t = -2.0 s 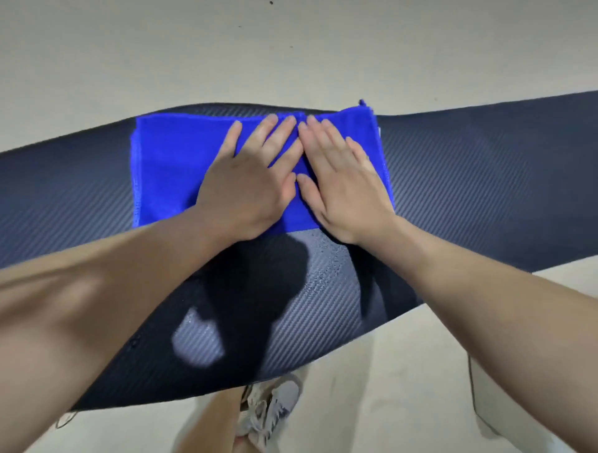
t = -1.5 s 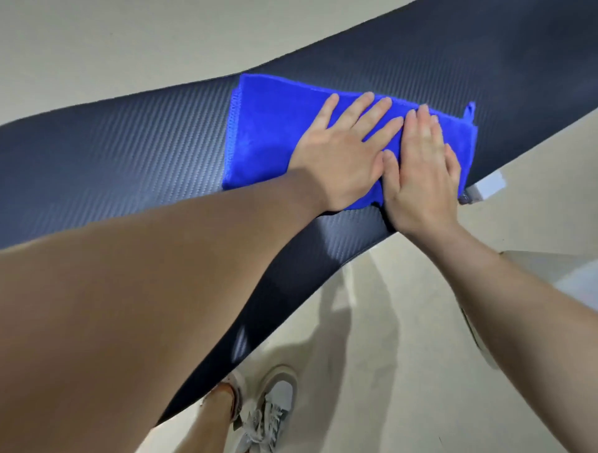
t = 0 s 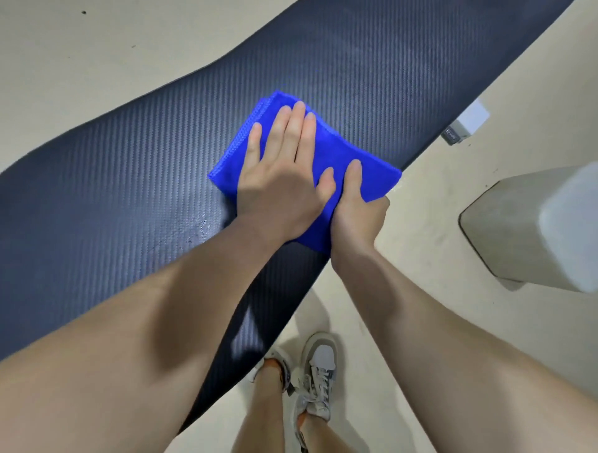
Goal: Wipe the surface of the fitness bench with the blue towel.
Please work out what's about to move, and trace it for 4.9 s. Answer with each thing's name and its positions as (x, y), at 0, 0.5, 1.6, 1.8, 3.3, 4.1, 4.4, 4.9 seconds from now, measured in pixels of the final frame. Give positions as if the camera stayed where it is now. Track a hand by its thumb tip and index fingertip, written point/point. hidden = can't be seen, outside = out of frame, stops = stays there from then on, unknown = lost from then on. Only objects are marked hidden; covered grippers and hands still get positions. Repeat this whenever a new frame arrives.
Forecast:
blue towel: (304, 173) (202, 310) (134, 350) (61, 396) outside (21, 428) outside (133, 401)
left hand: (320, 168)/(299, 120) (214, 300)/(179, 246) (124, 349)/(109, 286) (42, 385)/(18, 322) outside outside outside (92, 416)/(39, 386)
right hand: (354, 163)/(349, 186) (246, 291)/(286, 284) (157, 360)/(247, 363) (77, 444)/(176, 407) outside (63, 431)/(32, 380) (39, 376)/(18, 323) (184, 404)/(159, 354)

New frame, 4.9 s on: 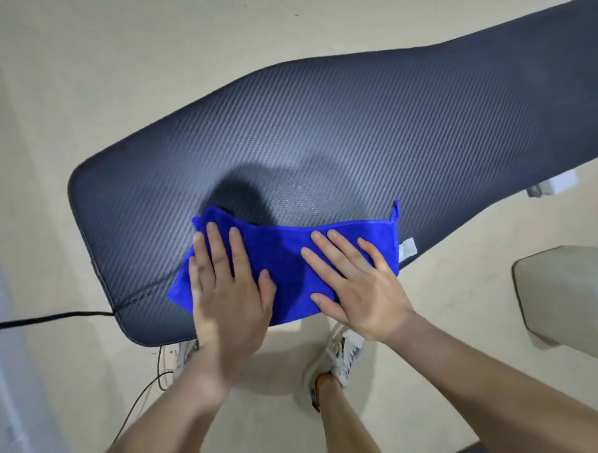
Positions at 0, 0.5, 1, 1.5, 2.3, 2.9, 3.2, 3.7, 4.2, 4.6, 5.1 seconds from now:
blue towel: (285, 271) (431, 191) (508, 115) (537, 42) (488, 139) outside outside outside outside outside (580, 109)
left hand: (258, 268)/(228, 231) (410, 186)/(389, 147) (491, 107)/(476, 68) (520, 33)/(493, 22) (481, 149)/(447, 127) outside outside outside outside outside (596, 132)/(597, 100)
right hand: (317, 290)/(309, 247) (451, 212)/(454, 170) (526, 131)/(535, 94) (551, 40)/(554, 6) (509, 143)/(498, 111) outside outside outside outside outside outside/(595, 149)

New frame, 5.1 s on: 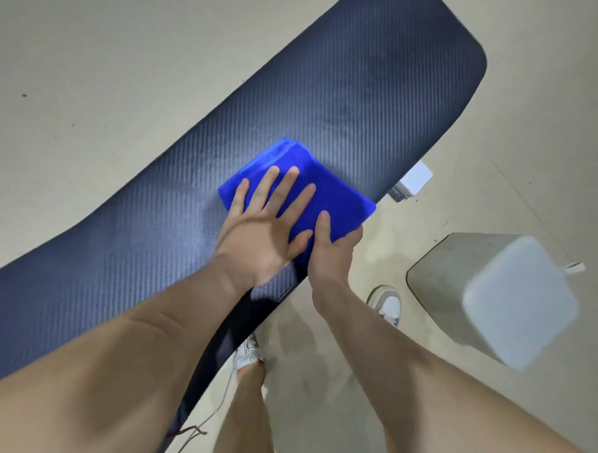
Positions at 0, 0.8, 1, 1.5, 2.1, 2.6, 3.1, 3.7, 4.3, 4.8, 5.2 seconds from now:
blue towel: (297, 198) (201, 318) (172, 367) outside outside outside outside (17, 362) (155, 193) (251, 195) (288, 215)
left hand: (308, 231)/(305, 187) (213, 352)/(200, 305) (182, 390)/(160, 344) outside outside outside outside (14, 380)/outside (147, 206)/(123, 168) (247, 206)/(230, 174) (282, 223)/(256, 189)
right hand: (326, 213)/(350, 215) (225, 327)/(254, 300) (207, 372)/(227, 349) outside/(116, 441) outside outside outside (63, 356)/(20, 337) (184, 197)/(162, 168) (271, 204)/(257, 172) (310, 224)/(287, 196)

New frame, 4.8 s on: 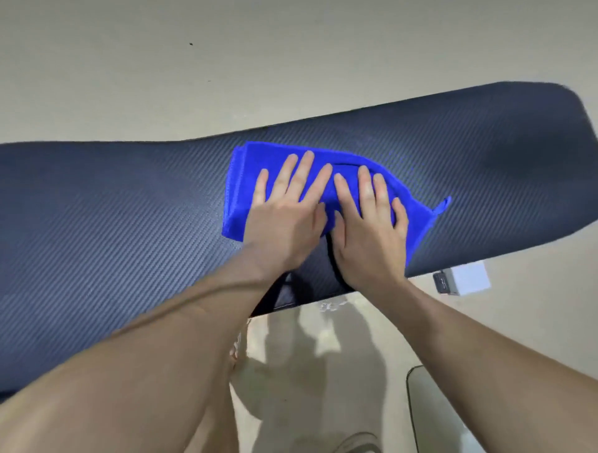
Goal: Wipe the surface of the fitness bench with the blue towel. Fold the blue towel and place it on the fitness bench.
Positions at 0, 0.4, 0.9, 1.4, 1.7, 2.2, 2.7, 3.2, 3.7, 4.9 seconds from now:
blue towel: (327, 198) (349, 234) (434, 186) (429, 206) (433, 228) (441, 242) (448, 239) (514, 213) (460, 235) (144, 335)
left hand: (320, 205)/(321, 171) (342, 237)/(336, 195) (426, 189)/(437, 149) (424, 221)/(432, 180) (394, 226)/(396, 196) (355, 257)/(363, 245) (450, 274)/(471, 232) (532, 244)/(588, 218) (448, 253)/(477, 223) (120, 338)/(99, 335)
right hand: (340, 215)/(343, 183) (365, 254)/(358, 217) (470, 197)/(452, 166) (467, 216)/(462, 181) (522, 235)/(560, 215) (515, 253)/(518, 253) (519, 236)/(570, 233) outside (501, 242)/(502, 246) (158, 333)/(165, 314)

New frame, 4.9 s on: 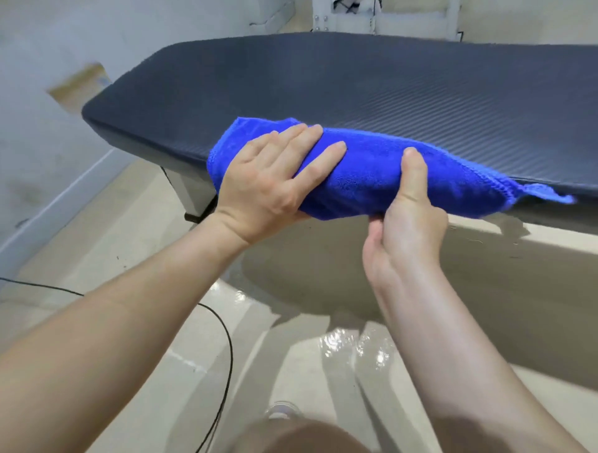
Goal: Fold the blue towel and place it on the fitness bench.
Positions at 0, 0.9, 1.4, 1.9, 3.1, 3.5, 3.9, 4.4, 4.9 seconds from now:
blue towel: (360, 173) (137, 142) (176, 165) (332, 184) outside outside outside outside outside
left hand: (323, 178)/(330, 140) (130, 137)/(111, 106) (192, 167)/(169, 124) (348, 189)/(362, 138) outside outside outside outside outside
right hand: (399, 150)/(394, 160) (111, 129)/(133, 150) (176, 156)/(176, 163) (390, 157)/(373, 164) unknown

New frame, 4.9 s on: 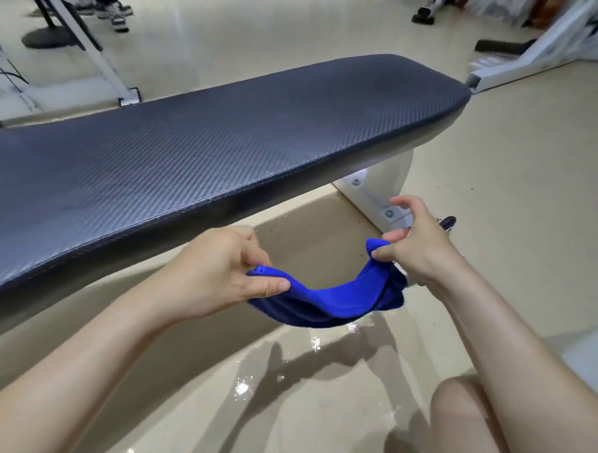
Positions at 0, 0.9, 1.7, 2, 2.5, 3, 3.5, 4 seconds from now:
blue towel: (332, 301) (300, 283) (276, 263) (285, 281) (400, 282) outside outside outside
left hand: (292, 284)/(267, 292) (303, 253)/(311, 247) (286, 227)/(267, 224) (297, 247)/(278, 240) (361, 263)/(346, 254) (569, 297)/(559, 293) outside (586, 381)/(588, 370)
right hand: (375, 254)/(384, 202) (311, 248)/(318, 206) (307, 261)/(314, 262) (324, 273)/(318, 270) (487, 253)/(463, 249) outside outside outside

